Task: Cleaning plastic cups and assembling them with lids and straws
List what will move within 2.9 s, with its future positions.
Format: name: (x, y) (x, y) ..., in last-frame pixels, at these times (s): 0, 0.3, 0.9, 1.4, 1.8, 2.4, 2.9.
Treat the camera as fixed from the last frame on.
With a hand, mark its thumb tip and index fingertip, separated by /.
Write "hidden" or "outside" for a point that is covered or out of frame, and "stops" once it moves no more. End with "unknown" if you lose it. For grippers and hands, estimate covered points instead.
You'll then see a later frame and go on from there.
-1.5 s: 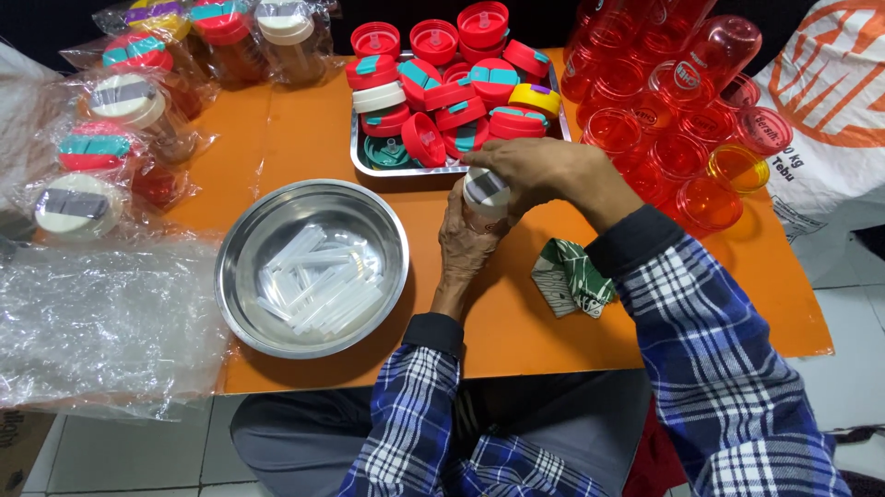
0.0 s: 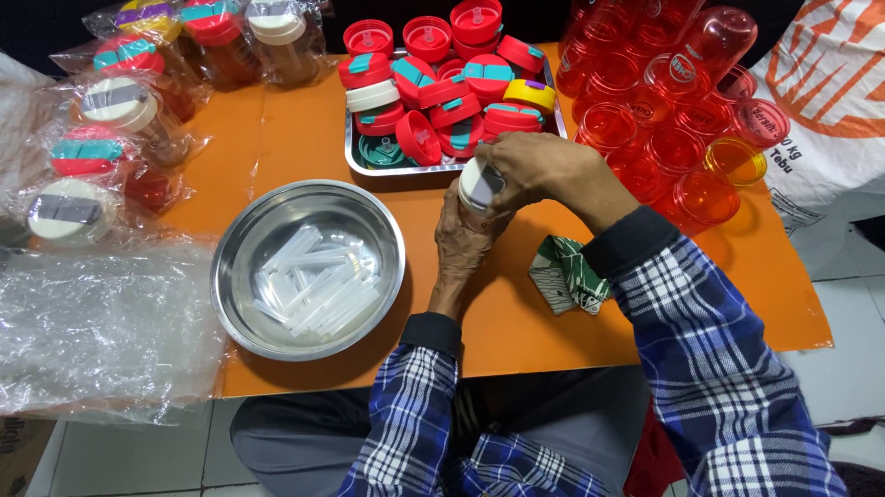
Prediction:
white lid with grey flap: (481, 184) (482, 178) (480, 190) (480, 182) (481, 187) (481, 188) (529, 173)
clear plastic cup: (478, 215) (485, 210) (477, 218) (476, 212) (478, 216) (478, 216) (527, 207)
left hand: (512, 206)/(465, 177) (511, 212)/(464, 177) (512, 208)/(462, 175) (512, 209)/(467, 177) (505, 204)/(463, 176) (502, 206)/(465, 176) (517, 227)/(498, 193)
right hand: (488, 222)/(483, 166) (468, 197)/(507, 168) (507, 218)/(459, 161) (484, 210)/(490, 177) (497, 225)/(463, 160) (489, 218)/(463, 158) (538, 204)/(515, 142)

